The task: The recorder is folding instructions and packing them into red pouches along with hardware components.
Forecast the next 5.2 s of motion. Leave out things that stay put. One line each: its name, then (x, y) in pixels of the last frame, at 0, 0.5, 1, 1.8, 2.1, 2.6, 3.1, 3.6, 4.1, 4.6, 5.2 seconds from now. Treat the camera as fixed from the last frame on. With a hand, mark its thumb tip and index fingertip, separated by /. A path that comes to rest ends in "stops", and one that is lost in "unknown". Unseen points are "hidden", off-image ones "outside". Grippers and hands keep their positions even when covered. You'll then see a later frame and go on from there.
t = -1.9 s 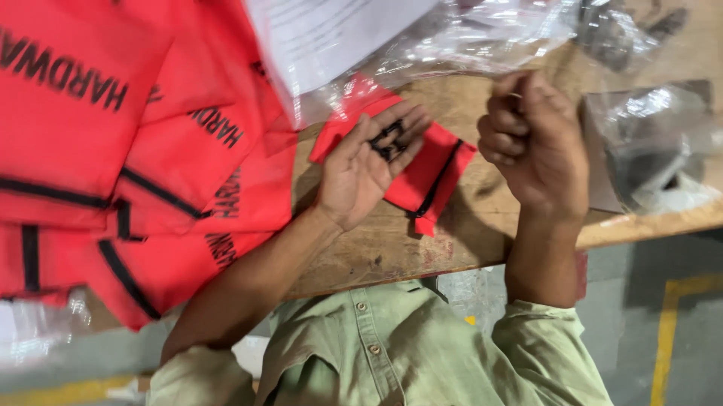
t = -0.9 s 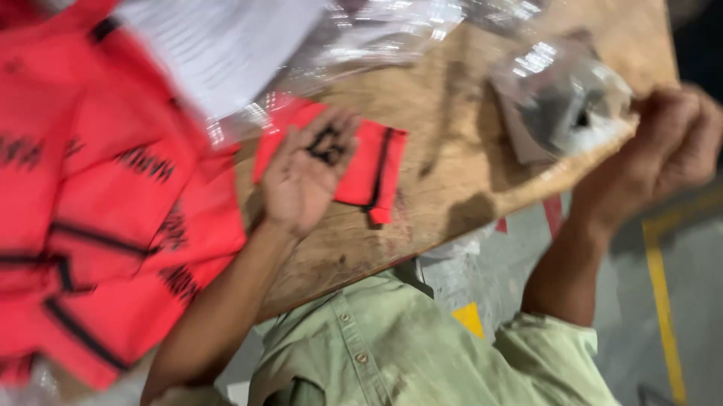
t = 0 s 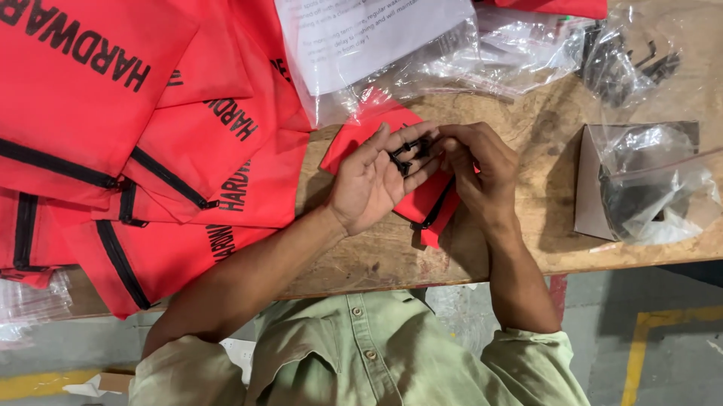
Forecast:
bunch of small black screws: (409, 152) (405, 158) (404, 159) (409, 155) (404, 160) (411, 158) (414, 154) (412, 154) (406, 157) (414, 144) (448, 176)
left hand: (383, 123)/(436, 123) (379, 129)/(430, 131) (378, 126)/(430, 129) (376, 124)/(435, 127) (376, 126)/(432, 130) (374, 121)/(433, 127) (372, 123)/(429, 126) (371, 122)/(430, 128) (373, 122)/(432, 126) (377, 113)/(434, 118) (408, 150)/(464, 141)
right hand: (444, 141)/(442, 130) (423, 155)/(423, 139) (417, 155)/(414, 140) (453, 140)/(452, 136) (418, 150)/(419, 137) (444, 134)/(447, 130) (459, 137)/(453, 122) (434, 161)/(446, 124) (428, 152)/(430, 135) (512, 132)/(493, 106) (515, 166)/(475, 150)

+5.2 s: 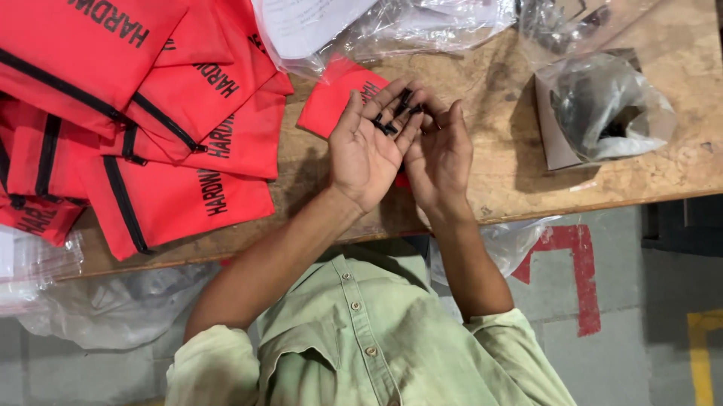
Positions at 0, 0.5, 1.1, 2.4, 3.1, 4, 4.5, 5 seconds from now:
bunch of small black screws: (395, 114) (415, 124) (448, 137) hidden hidden hidden hidden hidden
red HARDWARE zipper pouch: (348, 108) (348, 108) (354, 99) (349, 97) (358, 111) (340, 124) (335, 126) (332, 128)
left hand: (353, 91)/(404, 82) (386, 88)/(435, 83) (392, 127)/(384, 121) (350, 92)/(342, 96) (347, 132)/(351, 121) (352, 163)/(352, 144) (356, 168)/(363, 155) (343, 157)/(354, 144)
right hand: (460, 105)/(422, 97) (433, 102)/(408, 97) (492, 111)/(462, 118) (433, 126)/(410, 112) (413, 141)/(405, 128) (364, 159)/(360, 141) (373, 145)/(378, 140) (361, 156)/(359, 139)

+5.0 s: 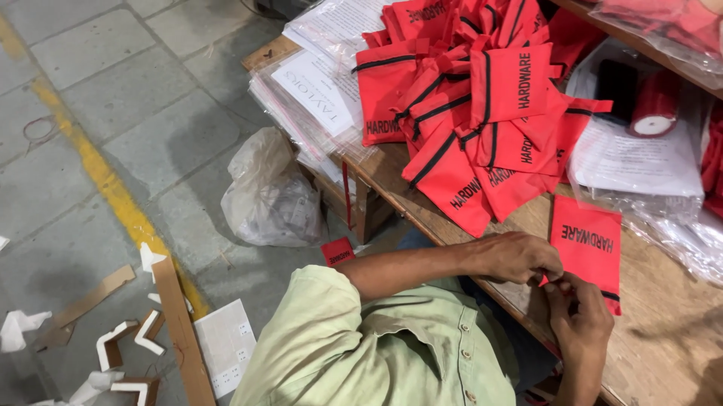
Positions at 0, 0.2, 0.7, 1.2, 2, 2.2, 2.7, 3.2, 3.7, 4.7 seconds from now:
red HARDWARE zipper pouch: (585, 251) (582, 247) (596, 257) (576, 242) (620, 277) (642, 253) (519, 117) (495, 110) stops
left hand: (535, 274)/(555, 275) (531, 271)/(552, 272) (546, 285)/(571, 285) (538, 270)/(583, 267) (561, 263)/(560, 248) (557, 238)/(561, 212) (530, 265)/(534, 260) (571, 340)/(594, 338) (528, 296)/(549, 279) (556, 290)/(586, 286)
right hand: (552, 286)/(564, 275) (556, 281)/(565, 277) (571, 289)/(580, 292) (577, 296)/(601, 283) (595, 300)/(644, 283) (590, 281)/(593, 281) (489, 189)/(521, 161) (512, 203)/(524, 188) (523, 214)/(529, 206) (577, 201)/(582, 174)

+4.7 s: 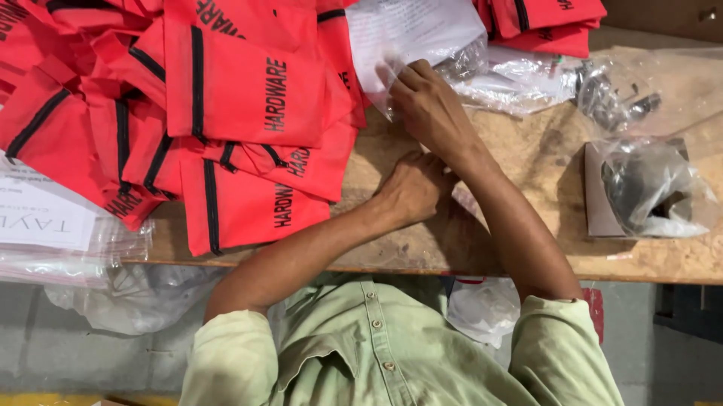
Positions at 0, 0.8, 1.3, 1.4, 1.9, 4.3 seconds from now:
left hand: (438, 192)/(457, 173) (442, 201)/(451, 188) (441, 200)/(451, 185) (444, 199)/(451, 185) (450, 194)/(457, 177) unknown
right hand: (400, 103)/(385, 75) (387, 88)/(361, 56) (391, 92)/(360, 80) (389, 93)/(354, 82) (383, 80)/(361, 68) unknown

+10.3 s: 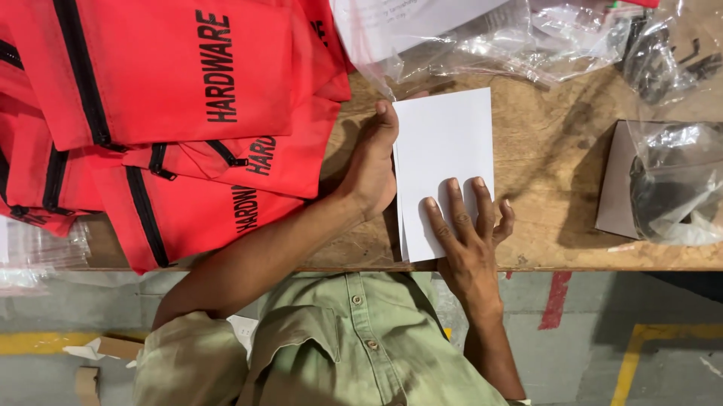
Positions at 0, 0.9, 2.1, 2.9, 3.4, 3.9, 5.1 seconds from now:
white instruction sheet: (445, 173) (440, 173) (437, 172) (439, 185) (419, 199) (438, 205) (465, 148)
left hand: (380, 102)/(427, 100) (407, 115)/(426, 99) (407, 119)/(425, 109) (393, 142)/(407, 78) (383, 139)/(427, 78) (430, 148)/(465, 87) (434, 195)/(435, 189)
right hand: (446, 226)/(425, 201) (428, 234)/(418, 205) (421, 235)/(408, 205) (433, 171)/(466, 112) (444, 227)/(460, 192) (475, 275)/(477, 268) (470, 200)/(474, 174)

